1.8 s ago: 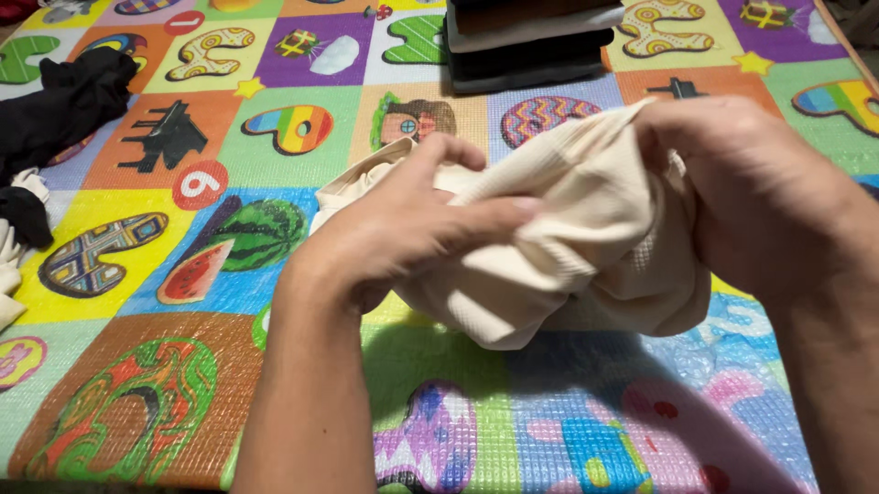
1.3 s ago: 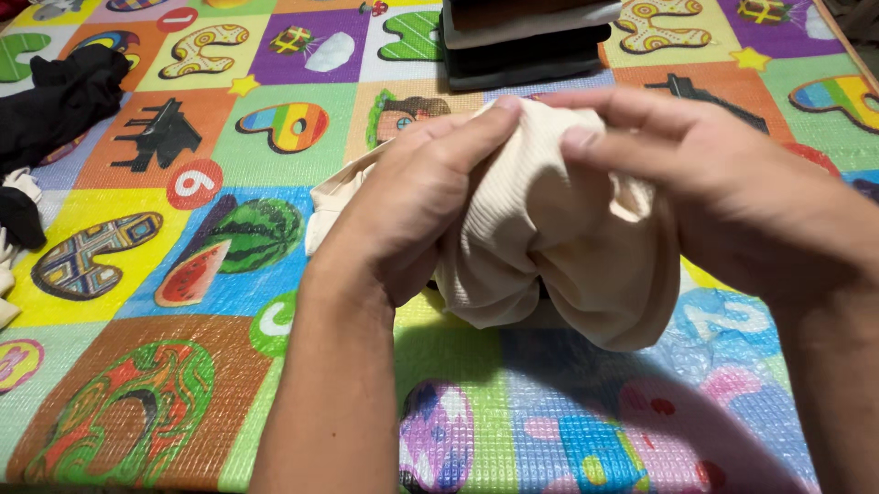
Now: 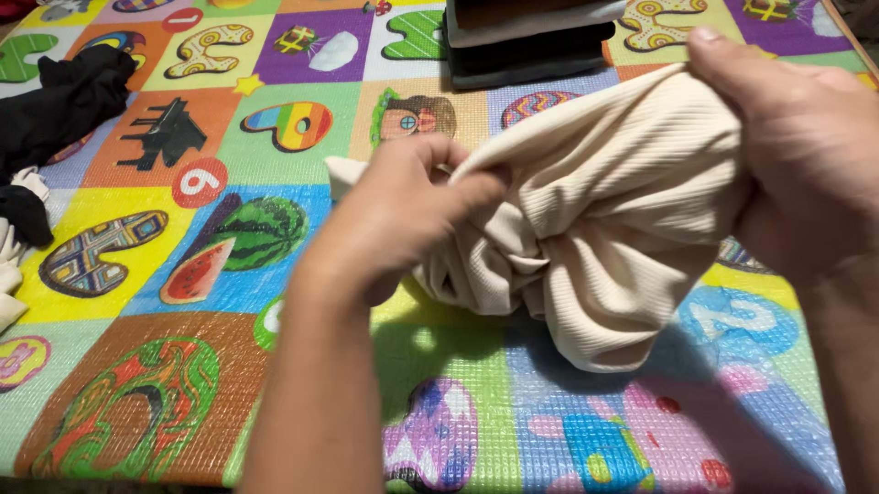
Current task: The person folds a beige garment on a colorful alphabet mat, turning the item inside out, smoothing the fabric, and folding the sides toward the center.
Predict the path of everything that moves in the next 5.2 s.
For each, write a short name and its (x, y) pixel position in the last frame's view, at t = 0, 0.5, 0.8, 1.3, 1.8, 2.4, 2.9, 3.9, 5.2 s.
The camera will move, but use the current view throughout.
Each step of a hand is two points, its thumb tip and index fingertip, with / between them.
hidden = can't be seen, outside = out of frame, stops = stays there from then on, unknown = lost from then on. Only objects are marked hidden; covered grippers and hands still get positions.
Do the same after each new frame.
beige ribbed garment: (570, 226) (531, 260) (556, 245) (475, 230) (531, 256) (539, 253) (544, 262) stops
left hand: (519, 175)/(505, 184) (557, 138)/(529, 191) (542, 241)/(519, 254) (384, 181)/(393, 112) (513, 182)/(493, 218) (454, 129)/(480, 144) (524, 214)/(517, 201) (491, 115)/(534, 158) (474, 131)/(515, 154)
right hand: (709, 35)/(654, 58) (556, 151)/(530, 169) (587, 86)/(580, 118) (507, 147)/(522, 195) (617, 120)/(602, 105) (605, 126)/(589, 127) (619, 116)/(584, 164) (583, 132)/(539, 122) (596, 101)/(568, 150)

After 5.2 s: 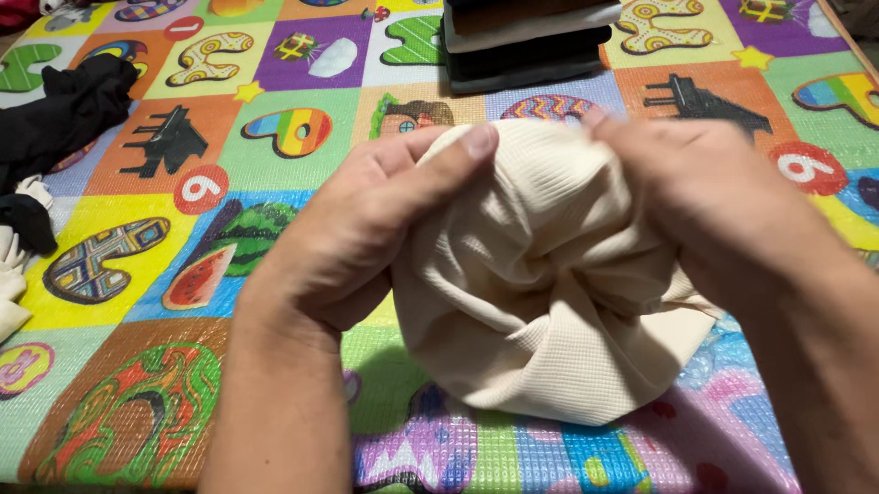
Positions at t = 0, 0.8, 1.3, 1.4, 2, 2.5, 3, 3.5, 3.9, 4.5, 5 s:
beige ribbed garment: (543, 268) (549, 267) (587, 247) (558, 240) (552, 252) (520, 240) (532, 219) (503, 268) (513, 246) (542, 238) (496, 269)
left hand: (473, 143)/(515, 165) (486, 129)/(535, 156) (492, 202)/(511, 185) (440, 133)/(495, 140) (494, 274)/(497, 257) (468, 134)/(515, 150) (367, 123)/(425, 128) (529, 232)/(538, 219) (433, 136)/(485, 167) (462, 239)/(462, 229) (501, 157)/(520, 177)
right hand: (594, 112)/(568, 159) (600, 130)/(573, 121) (697, 72)/(618, 112) (627, 116)/(596, 133) (644, 74)/(608, 105) (538, 169)/(520, 191) (662, 71)/(600, 100) (579, 141)/(554, 189) (622, 134)/(626, 136) (668, 87)/(624, 138) (551, 182)/(536, 213)

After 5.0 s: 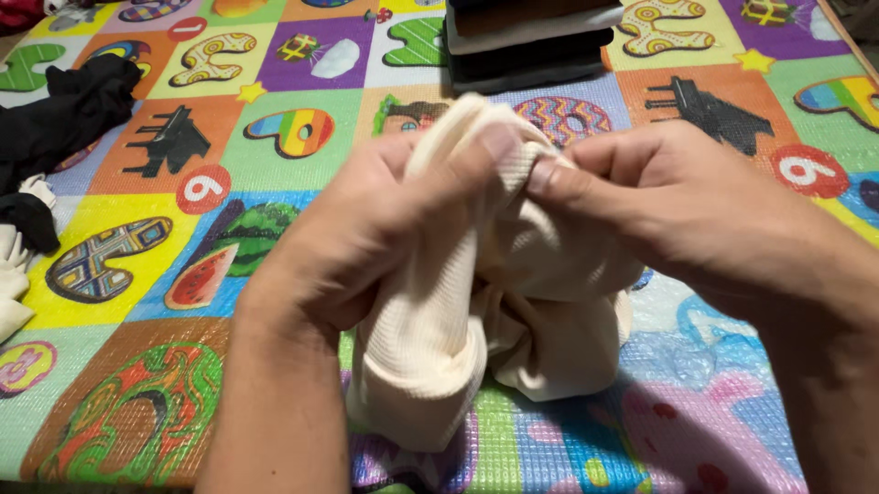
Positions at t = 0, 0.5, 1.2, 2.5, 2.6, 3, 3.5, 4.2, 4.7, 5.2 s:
beige ribbed garment: (494, 268) (493, 273) (511, 294) (516, 299) (515, 299) (520, 310) (524, 314) stops
left hand: (499, 152)/(518, 173) (428, 128)/(432, 179) (493, 199)/(491, 178) (538, 194)/(544, 165) (546, 196)/(554, 171) (562, 223)/(572, 249) (555, 241)/(573, 263) (559, 241)/(571, 255) (564, 243)/(571, 264) (559, 237)/(575, 252)
right hand: (550, 178)/(534, 210) (590, 130)/(564, 145) (546, 175)/(534, 198) (553, 185)/(551, 184) (548, 189)/(548, 182) (555, 209)/(531, 161) (561, 220)/(522, 165) (559, 227)/(506, 179) (554, 207)/(522, 178) (571, 229)/(516, 174)

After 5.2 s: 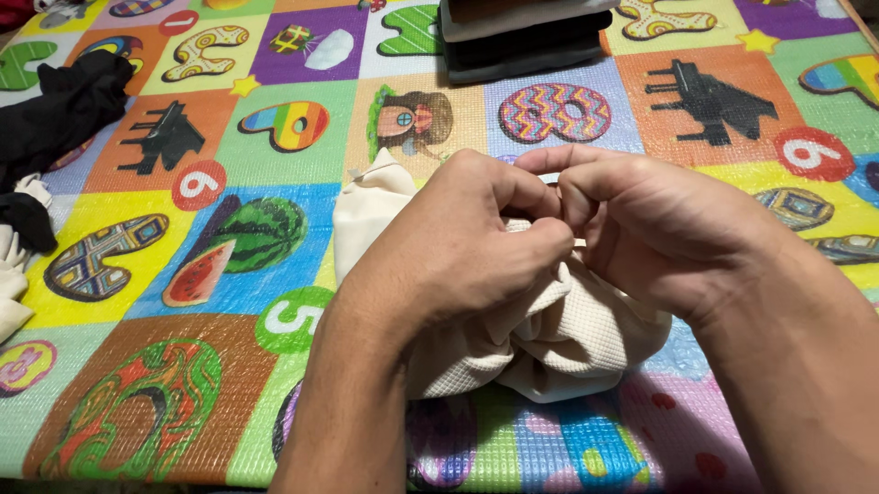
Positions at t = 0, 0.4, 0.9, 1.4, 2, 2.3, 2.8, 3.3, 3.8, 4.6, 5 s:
beige ribbed garment: (525, 310) (525, 310) (524, 307) (516, 290) (518, 248) (531, 261) (530, 239) (538, 238) (549, 263) (559, 245) (516, 224)
left hand: (557, 231)/(574, 245) (561, 236)/(560, 245) (552, 228)/(568, 246) (493, 130)/(513, 135) (477, 126)/(510, 161) (549, 263)/(541, 221) (469, 80)/(530, 93) (443, 127)/(468, 140) (540, 268)/(519, 242) (508, 298)/(507, 258) (401, 100)/(469, 113)
right hand: (570, 223)/(514, 168) (553, 201)/(516, 167) (560, 203)/(521, 169) (523, 179)/(507, 209) (604, 114)/(560, 130) (599, 115)/(562, 179) (621, 85)/(564, 129) (651, 118)/(619, 131) (625, 115)/(589, 150) (683, 64)/(638, 106) (610, 109)/(590, 107)

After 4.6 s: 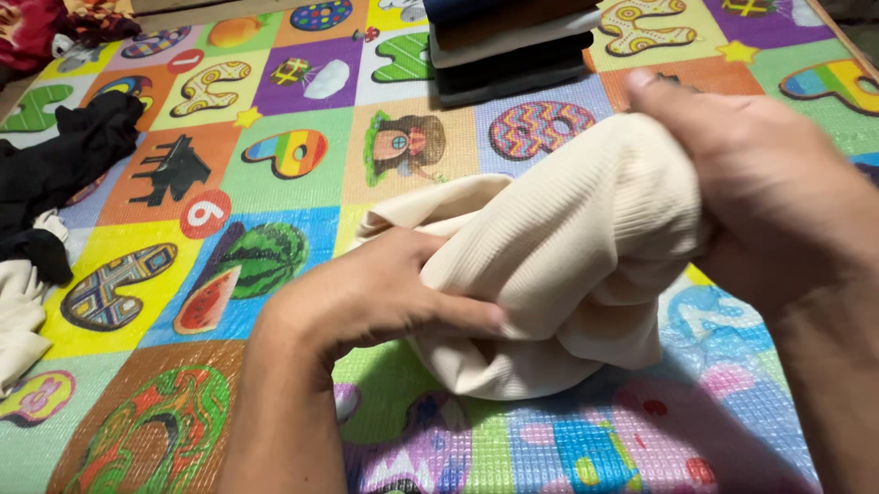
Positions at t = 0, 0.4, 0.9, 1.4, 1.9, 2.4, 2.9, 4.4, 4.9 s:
beige ribbed garment: (543, 258) (494, 241) (542, 236) (506, 256) (547, 214) (532, 252) (496, 271) (505, 266) (540, 248)
left hand: (492, 313)/(494, 272) (375, 127)/(445, 135) (467, 258)/(470, 253) (478, 96)/(508, 173) (427, 172)/(451, 174) (516, 271)/(514, 237) (409, 147)/(453, 167) (449, 190)/(482, 183) (494, 220)/(496, 197)
right hand: (652, 79)/(612, 120) (581, 126)/(565, 123) (621, 73)/(575, 102) (546, 208)/(539, 233) (657, 75)/(601, 108) (580, 123)/(546, 177) (585, 140)/(576, 111) (537, 155)/(525, 150) (588, 110)/(537, 162)

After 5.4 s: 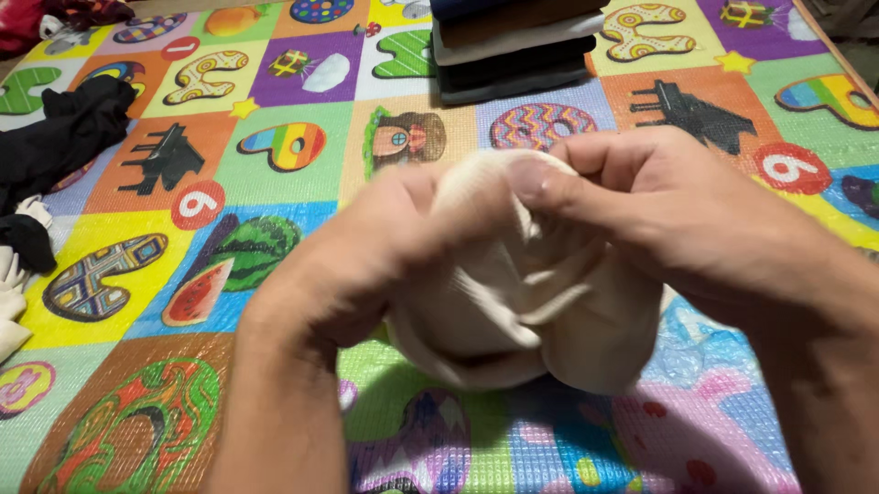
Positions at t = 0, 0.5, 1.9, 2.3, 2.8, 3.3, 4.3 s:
beige ribbed garment: (529, 274) (515, 259) (531, 276) (509, 254) (546, 237) (514, 274) (532, 306)
left hand: (507, 223)/(524, 230) (451, 157)/(499, 181) (469, 284)/(466, 262) (442, 157)/(487, 177) (454, 245)/(449, 231) (466, 119)/(512, 152) (516, 237)/(508, 267)
right hand: (535, 175)/(535, 224) (565, 147)/(556, 129) (566, 137)/(538, 197) (563, 150)/(536, 124) (630, 79)/(598, 118) (543, 174)/(523, 220) (615, 91)/(582, 121)

